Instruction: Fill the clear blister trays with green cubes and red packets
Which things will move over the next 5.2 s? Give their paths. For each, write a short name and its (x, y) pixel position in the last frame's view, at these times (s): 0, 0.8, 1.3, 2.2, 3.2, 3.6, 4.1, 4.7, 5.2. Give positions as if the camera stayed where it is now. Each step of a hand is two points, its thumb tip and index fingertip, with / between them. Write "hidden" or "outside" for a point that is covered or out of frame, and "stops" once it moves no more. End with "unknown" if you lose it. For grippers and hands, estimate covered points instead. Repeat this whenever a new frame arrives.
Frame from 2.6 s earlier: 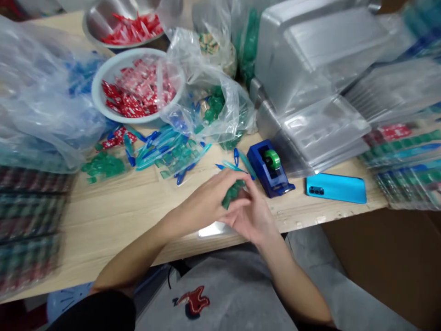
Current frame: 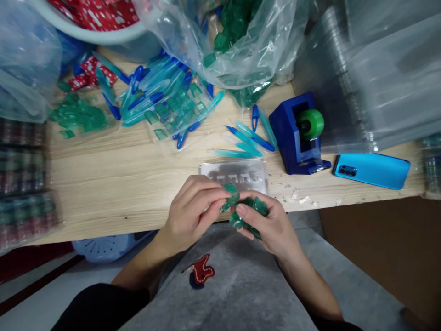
handful of wrapped green cubes: (251, 215) (250, 214) (248, 220) (250, 214) (255, 215) (251, 222) (268, 216) (258, 209) (258, 213)
wrapped green cube: (231, 200) (227, 209) (226, 210) (229, 210) (232, 216) (204, 184) (211, 183) stops
wrapped green cube: (229, 188) (229, 188) (229, 188) (229, 188) (229, 188) (229, 188) (229, 188) (235, 196) (233, 199)
left hand: (221, 198)/(235, 196) (218, 206)/(224, 202) (216, 213)/(220, 211) (217, 207)/(225, 207) (220, 224)/(227, 216) (200, 196)/(208, 190) (213, 189)/(221, 178) (231, 197)/(232, 190) (227, 206)/(237, 200)
right hand: (233, 203)/(228, 201) (231, 210)/(235, 212) (229, 210)/(227, 213) (229, 214)/(234, 217) (231, 217)/(238, 217) (229, 214)/(225, 218) (254, 197)/(248, 202) (240, 202)/(240, 200) (238, 205)/(235, 207)

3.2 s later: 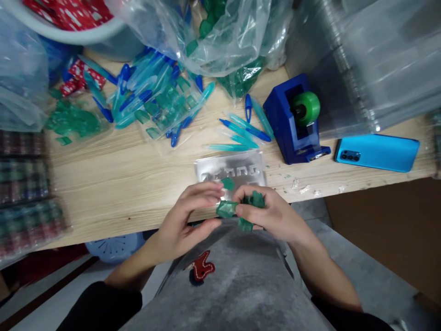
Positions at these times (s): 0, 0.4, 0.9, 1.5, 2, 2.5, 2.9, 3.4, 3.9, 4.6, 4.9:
handful of wrapped green cubes: (252, 207) (249, 215) (265, 207) (255, 201) (254, 204) (251, 199) (271, 193) (266, 195) (266, 197) (265, 205) (254, 207)
wrapped green cube: (226, 209) (198, 179) (205, 178) stops
wrapped green cube: (228, 184) (228, 184) (228, 184) (231, 189) (229, 192) (222, 190) (217, 174) (220, 176) hidden hidden hidden
wrapped green cube: hidden hidden hidden hidden hidden hidden hidden hidden (241, 192) (234, 193) (219, 192)
left hand: (216, 218)/(221, 210) (197, 192)/(203, 185) (209, 184)/(216, 173) (226, 191)/(226, 183) (223, 200)/(232, 193) (208, 189)/(213, 187) (213, 178)/(218, 176) (222, 182)/(228, 173) (234, 197)/(236, 193) (232, 199)/(229, 199) (217, 184)/(207, 193)
right hand: (227, 211)/(235, 210) (225, 207)/(223, 212) (249, 189)/(245, 195) (235, 195)/(236, 193) (234, 198)/(231, 200) (232, 192)/(229, 195) (251, 183)/(247, 183) (254, 177)/(248, 181) (243, 191)/(241, 175) (239, 199)/(241, 190) (229, 201)/(231, 201)

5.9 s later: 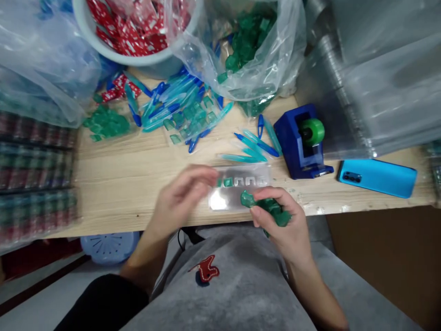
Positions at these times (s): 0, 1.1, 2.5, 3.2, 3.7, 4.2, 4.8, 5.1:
handful of wrapped green cubes: (274, 212) (289, 205) (290, 206) (285, 213) (280, 214) (271, 203) (291, 200) (291, 203)
wrapped green cube: (247, 199) (233, 182) hidden (245, 182) (245, 182) (245, 182) hidden hidden
wrapped green cube: hidden hidden (261, 195) (260, 209) (257, 213) (250, 197) (252, 177) (253, 178)
left hand: (197, 177)/(206, 170) (240, 182)/(240, 181) (253, 196)/(268, 187) (248, 207)/(256, 208) (253, 206)/(253, 209) (243, 193)/(246, 193) (253, 185)/(258, 179) (253, 186)/(258, 174)
right hand: (247, 207)/(251, 198) (269, 196)/(269, 197) (266, 198)/(266, 195) (261, 206)/(259, 203) (257, 215)/(260, 211) (255, 200)/(258, 203) (281, 178)/(278, 185) (287, 178)/(282, 185)

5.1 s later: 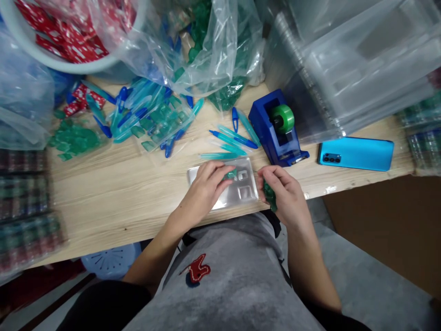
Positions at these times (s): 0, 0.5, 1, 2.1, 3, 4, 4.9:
handful of wrapped green cubes: (269, 194) (260, 192) (255, 207) (283, 189) (260, 202) (260, 201) (261, 190)
wrapped green cube: (232, 174) (234, 184) (234, 195) (237, 177) hidden hidden hidden
left hand: (232, 182)/(237, 169) (225, 188)/(237, 179) (229, 195)/(236, 194) (233, 185)/(241, 175) (254, 200)/(256, 184) (241, 192)/(239, 180) (240, 191)/(249, 182)
right hand: (262, 169)/(260, 177) (238, 187)/(236, 184) (238, 195)/(232, 199) (265, 178)/(262, 177) (273, 174)/(237, 168) (257, 176)/(247, 180) (248, 185)/(243, 187)

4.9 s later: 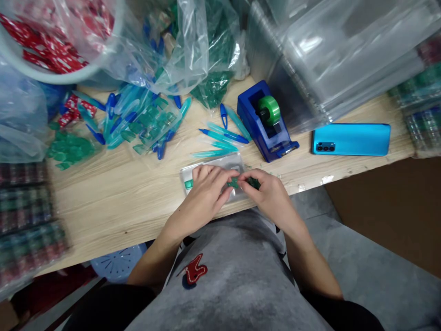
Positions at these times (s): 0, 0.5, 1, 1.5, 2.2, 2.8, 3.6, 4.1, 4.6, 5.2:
handful of wrapped green cubes: (253, 184) (254, 171) (251, 178) (271, 184) (260, 188) (227, 186) (233, 169) (225, 194) (219, 209) (223, 183)
clear blister tray: (214, 181) (215, 182) (216, 180) (219, 181) (98, 104) (131, 112) stops
wrapped green cube: (189, 184) (191, 184) (194, 183) (196, 183) (78, 117) hidden hidden hidden hidden hidden
wrapped green cube: hidden hidden hidden (206, 180) (74, 103) hidden hidden hidden hidden hidden
wrapped green cube: hidden hidden hidden (217, 176) (79, 88) hidden hidden hidden hidden hidden
wrapped green cube: hidden (225, 174) (225, 174) (230, 173) (89, 73) hidden hidden hidden hidden hidden
wrapped green cube: (234, 183) (235, 171) (234, 171) (240, 171) hidden hidden hidden hidden hidden hidden
wrapped green cube: hidden hidden hidden hidden hidden hidden (213, 189) (199, 190) (191, 214) (186, 181)
left hand: (232, 186)/(239, 177) (229, 162)/(233, 159) (224, 177)/(227, 174) (222, 199)/(221, 205) (114, 133)/(122, 136) (208, 189)/(215, 180) (217, 197)/(217, 182) (199, 196)/(195, 195) (194, 218)/(182, 220) (185, 181)/(190, 178)
right hand: (239, 180)/(235, 183) (240, 167)/(239, 170) (236, 174)/(231, 169) (249, 169)/(247, 165) (256, 165)/(250, 168) (234, 151)/(214, 160) (239, 144)/(231, 149) (202, 196)/(199, 188) (199, 215)/(206, 218) (208, 179)/(209, 181)

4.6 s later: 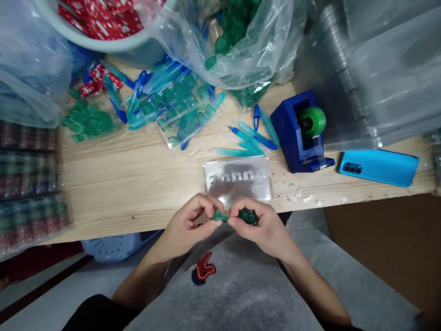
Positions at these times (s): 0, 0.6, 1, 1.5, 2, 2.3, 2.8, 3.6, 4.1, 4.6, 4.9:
handful of wrapped green cubes: (248, 216) (252, 189) (251, 186) (247, 197) (263, 196) (265, 198) (261, 205) (269, 200) (271, 206) (292, 199) (293, 200)
wrapped green cube: (220, 216) (211, 179) (213, 181) (212, 179) (212, 177) (211, 175) hidden hidden hidden hidden hidden
wrapped green cube: hidden hidden hidden hidden (240, 190) (242, 188) (236, 185) (248, 198) (244, 202) (223, 186) (233, 179)
left hand: (221, 221)/(209, 221) (210, 179)/(215, 177) (212, 186)/(217, 178) (234, 193)/(240, 184) (230, 199)/(234, 192) (233, 199)/(239, 191) (230, 189)/(235, 189) (241, 206)/(250, 189) (245, 205)/(253, 192) (225, 194)/(227, 182) (236, 187)/(233, 177)
right hand: (227, 219)/(234, 223) (236, 182)/(236, 183) (248, 181)/(242, 171) (239, 195)/(232, 167) (236, 197)/(240, 183) (237, 197)/(242, 187) (241, 195)/(236, 194) (251, 195)/(256, 193) (253, 202)/(247, 199) (269, 187)/(261, 191) (275, 185)/(267, 189)

